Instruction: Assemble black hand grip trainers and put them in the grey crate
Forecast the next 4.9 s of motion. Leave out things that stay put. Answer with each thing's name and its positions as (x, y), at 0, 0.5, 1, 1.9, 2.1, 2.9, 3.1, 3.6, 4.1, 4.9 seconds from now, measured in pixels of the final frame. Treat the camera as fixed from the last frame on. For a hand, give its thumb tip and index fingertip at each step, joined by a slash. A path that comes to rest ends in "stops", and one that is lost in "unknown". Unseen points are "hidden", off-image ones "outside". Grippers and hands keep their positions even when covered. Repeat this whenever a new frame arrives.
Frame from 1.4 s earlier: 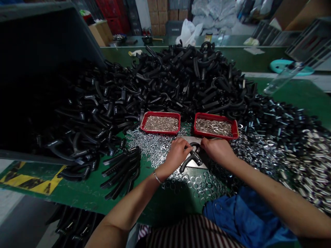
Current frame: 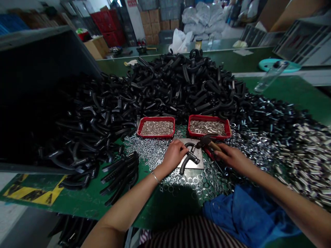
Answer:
wooden-handled claw hammer: (220, 151) (218, 154) (220, 153) (217, 160) (245, 153) (268, 165) stops
small red-handled tool: (208, 152) (208, 152) (208, 152) (208, 152) (208, 152) (212, 139) (207, 137) (205, 141) (198, 140) (199, 142)
left hand: (188, 149)/(185, 152) (192, 152)/(189, 153) (194, 163)/(184, 141) (187, 163)/(185, 142) (190, 158)/(186, 141) (186, 159)/(184, 150) (188, 158)/(186, 149) stops
right hand: (216, 151)/(212, 149) (215, 156)/(210, 149) (215, 158)/(209, 148) (214, 164)/(209, 159) (240, 155)/(239, 154) (211, 147)/(213, 144) (201, 138)/(203, 137) (200, 139)/(202, 140) (193, 142)/(195, 142) (179, 134)/(181, 136)

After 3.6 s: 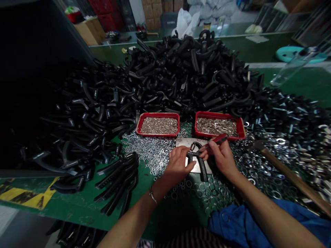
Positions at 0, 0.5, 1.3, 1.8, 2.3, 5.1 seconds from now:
wooden-handled claw hammer: (284, 169) (284, 169) (284, 169) (284, 169) (284, 169) (307, 172)
black hand grip trainer: (195, 156) (195, 156) (198, 162) stops
small red-handled tool: (215, 143) (208, 142) (207, 143) stops
right hand: (211, 141)/(211, 143) (202, 144)/(204, 145) (184, 134)/(186, 136) unknown

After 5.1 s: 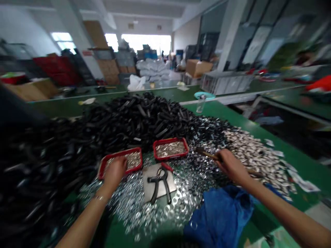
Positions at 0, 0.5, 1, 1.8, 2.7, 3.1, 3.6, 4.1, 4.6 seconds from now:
wooden-handled claw hammer: (220, 161) (178, 173) (177, 179) (184, 173) (185, 169) (186, 171) stops
right hand: (215, 163)/(215, 163) (176, 179)/(179, 182) (175, 183)/(180, 187) (181, 174)/(184, 182) (182, 172)/(188, 179) (184, 172)/(186, 177) stops

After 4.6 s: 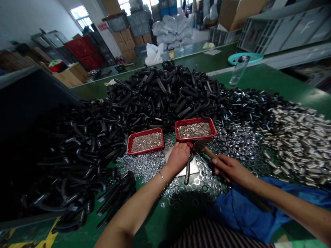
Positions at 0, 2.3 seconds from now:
wooden-handled claw hammer: (216, 159) (212, 173)
left hand: (188, 150)/(189, 150) (98, 201)/(97, 195)
right hand: (212, 160)/(213, 164) (170, 187)/(167, 177)

